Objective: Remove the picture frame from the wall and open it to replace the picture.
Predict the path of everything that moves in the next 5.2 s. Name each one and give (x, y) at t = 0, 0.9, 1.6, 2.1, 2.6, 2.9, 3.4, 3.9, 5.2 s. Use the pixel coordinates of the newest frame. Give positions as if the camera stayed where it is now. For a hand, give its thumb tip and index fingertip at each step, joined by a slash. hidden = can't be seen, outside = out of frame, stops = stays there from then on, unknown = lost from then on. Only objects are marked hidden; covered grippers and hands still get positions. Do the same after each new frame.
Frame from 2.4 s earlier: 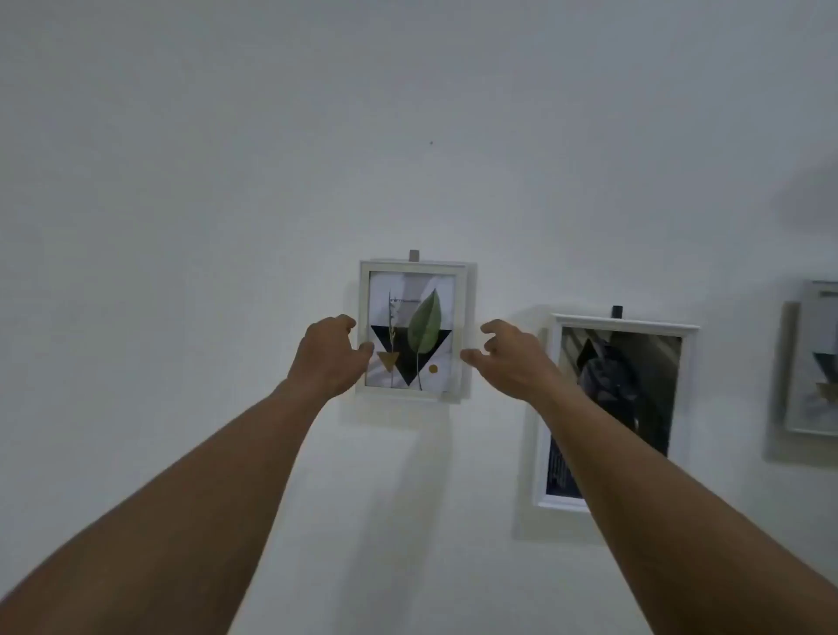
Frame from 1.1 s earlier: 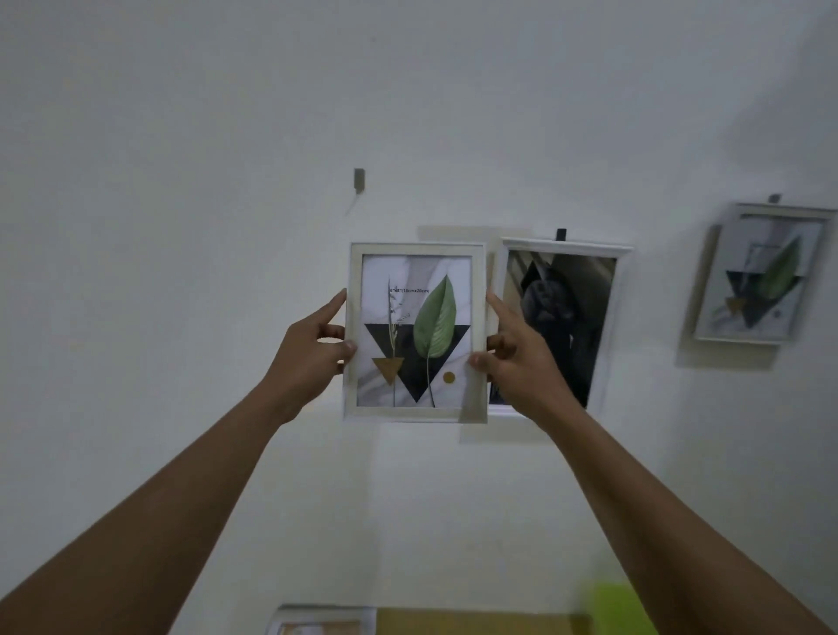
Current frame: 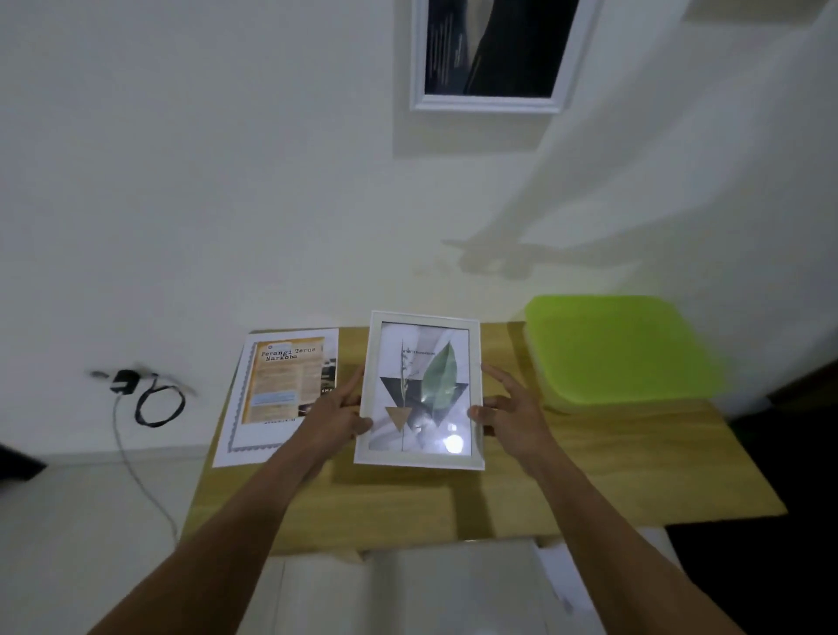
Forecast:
white picture frame with grey back: (422, 390) (425, 396) (443, 419) (435, 432) stops
left hand: (368, 425)/(368, 360) (412, 424)/(408, 374) (415, 433)/(393, 403) (411, 437)/(391, 401) (414, 443)/(393, 410) (410, 498)/(389, 422) (414, 492)/(390, 421) (414, 491)/(389, 421) (418, 479)/(390, 413)
right hand: (475, 416)/(480, 369) (415, 354)/(429, 329) (483, 393)/(481, 365) (479, 424)/(480, 389) (471, 427)/(471, 410) (453, 484)/(446, 474) (449, 488)/(439, 479) (458, 459)/(460, 431) (480, 423)/(480, 410)

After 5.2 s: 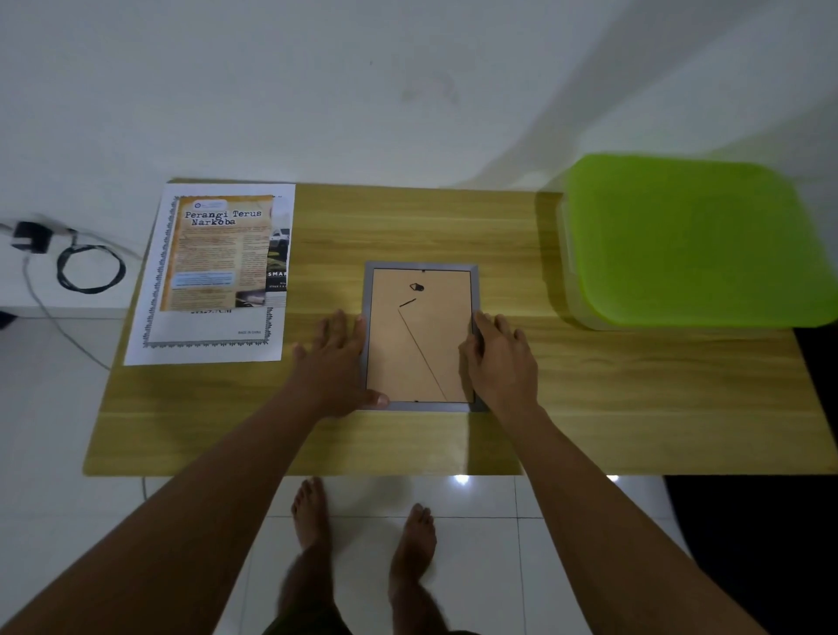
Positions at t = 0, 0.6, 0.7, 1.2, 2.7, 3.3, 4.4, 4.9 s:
brown backing board: (420, 335) (420, 335) (420, 335) (420, 335) (418, 335) (425, 300) (500, 258) (504, 257)
left hand: (388, 399)/(358, 312) (386, 410)/(361, 312) (387, 413)/(361, 315) (386, 408)/(358, 312) (369, 411)/(358, 310) (371, 413)/(354, 312) (369, 403)/(346, 309) (364, 405)/(342, 310)
right hand: (477, 336)/(480, 316) (484, 307)/(488, 280) (464, 296)/(468, 272) (426, 264)/(431, 263) (420, 349)/(441, 330) (428, 314)/(447, 292) (480, 271)/(503, 245) (476, 276)/(498, 247)

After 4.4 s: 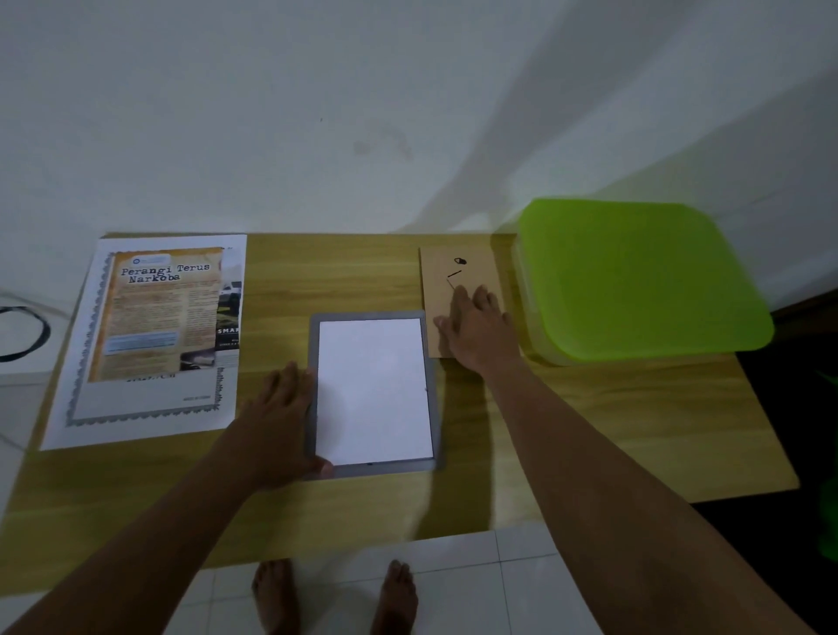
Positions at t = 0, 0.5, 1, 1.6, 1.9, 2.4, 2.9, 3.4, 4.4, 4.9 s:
leaf and triangle art print: (373, 390) (373, 390) (363, 392) (363, 392) (362, 380) (399, 369) (411, 389) (501, 448) (515, 440) (522, 437)
left hand: (336, 466)/(306, 364) (331, 469)/(302, 365) (330, 466)/(305, 369) (323, 397)/(322, 359) (324, 384)/(313, 346) (333, 390)/(318, 377) (363, 397)/(332, 353) (460, 457)/(459, 395) (498, 468)/(480, 413) (488, 441)/(459, 403)
right hand: (443, 314)/(464, 287) (440, 320)/(459, 290) (377, 412)/(394, 337) (371, 395)/(384, 351) (316, 450)/(346, 373) (424, 373)/(427, 345) (459, 414)/(476, 374) (547, 475)/(550, 426) (545, 479)/(554, 431) (541, 443)/(540, 409)

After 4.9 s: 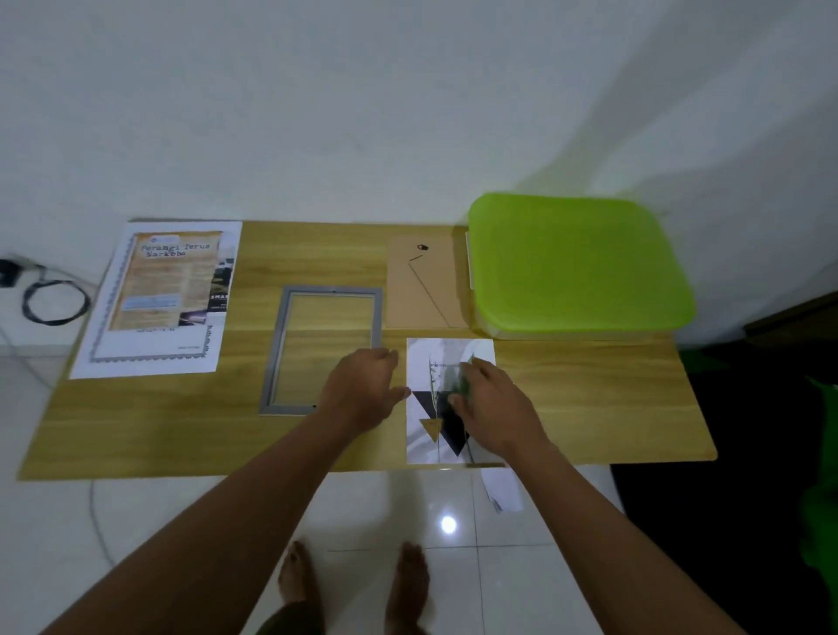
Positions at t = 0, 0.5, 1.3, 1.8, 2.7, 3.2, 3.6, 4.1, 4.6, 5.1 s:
orange flyer with blue-green reverse: (166, 279) (166, 279) (166, 279) (159, 275) (126, 242) (205, 267) (282, 322) (323, 361) (324, 348) (323, 344)
left hand: (410, 385)/(392, 356) (200, 318)/(188, 299) (127, 303)/(121, 284) (108, 280)/(114, 251) (84, 245)/(89, 213) (178, 282)/(188, 283) (241, 327)/(236, 297) (285, 362)/(287, 326) (294, 363)/(286, 319) (292, 370)/(291, 325)
right hand: (456, 391)/(463, 365) (276, 309)/(280, 282) (176, 294)/(198, 284) (180, 293)/(193, 274) (78, 287)/(123, 253) (231, 290)/(227, 290) (297, 350)/(329, 303) (355, 384)/(360, 358) (333, 368)/(356, 333) (330, 367)/(348, 332)

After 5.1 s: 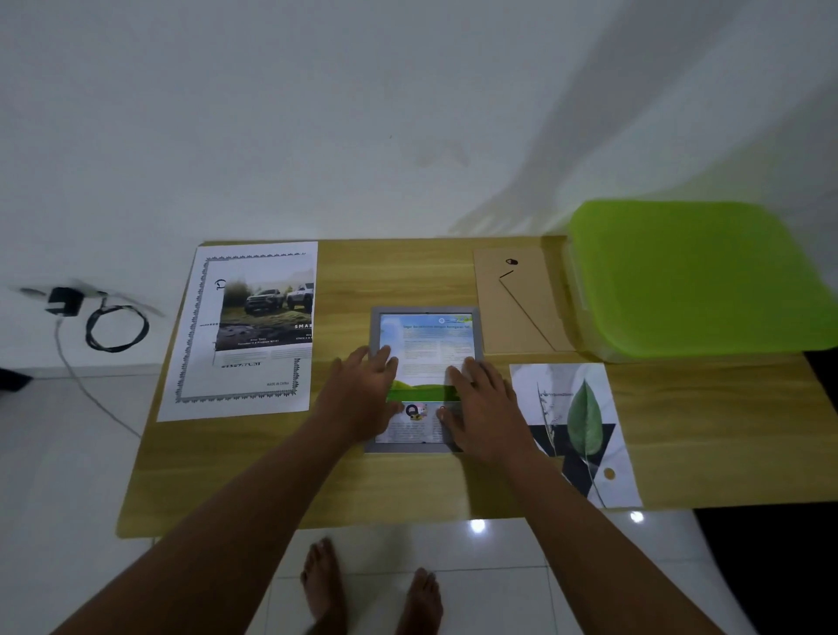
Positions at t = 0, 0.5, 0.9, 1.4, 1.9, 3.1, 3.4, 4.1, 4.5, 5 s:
brown backing board: (520, 300) (520, 300) (513, 296) (519, 277) (465, 315) (426, 379) stops
left hand: (398, 409)/(390, 358) (372, 382)/(377, 342) (372, 381)/(377, 341) (372, 377)/(376, 337) (372, 381)/(376, 345) (364, 390)/(373, 344) (369, 392)/(373, 341) stops
right hand: (440, 404)/(452, 364) (518, 313)/(544, 292) (521, 297)/(542, 293) (520, 280)/(545, 272) (459, 315)/(495, 303) (424, 379)/(455, 361) (428, 383)/(450, 363) (426, 378)/(445, 360) (423, 370)/(443, 354) (423, 369)/(443, 354)

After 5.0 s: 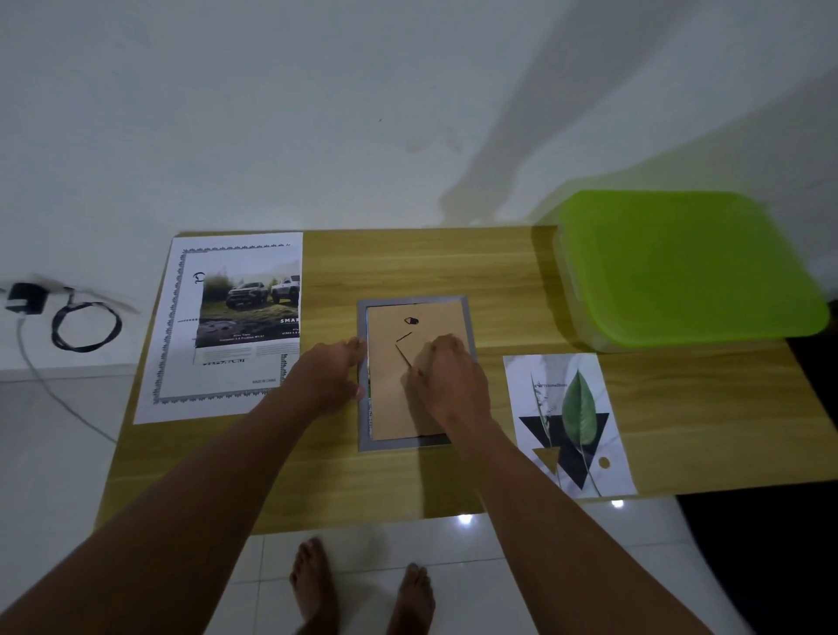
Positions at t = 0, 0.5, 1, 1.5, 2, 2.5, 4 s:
right hand: (417, 363)/(437, 347) (418, 360)/(435, 347) (415, 363)/(432, 350) (414, 364)/(432, 347) (413, 364)/(436, 341) (436, 403)/(433, 366) (410, 353)/(432, 333)

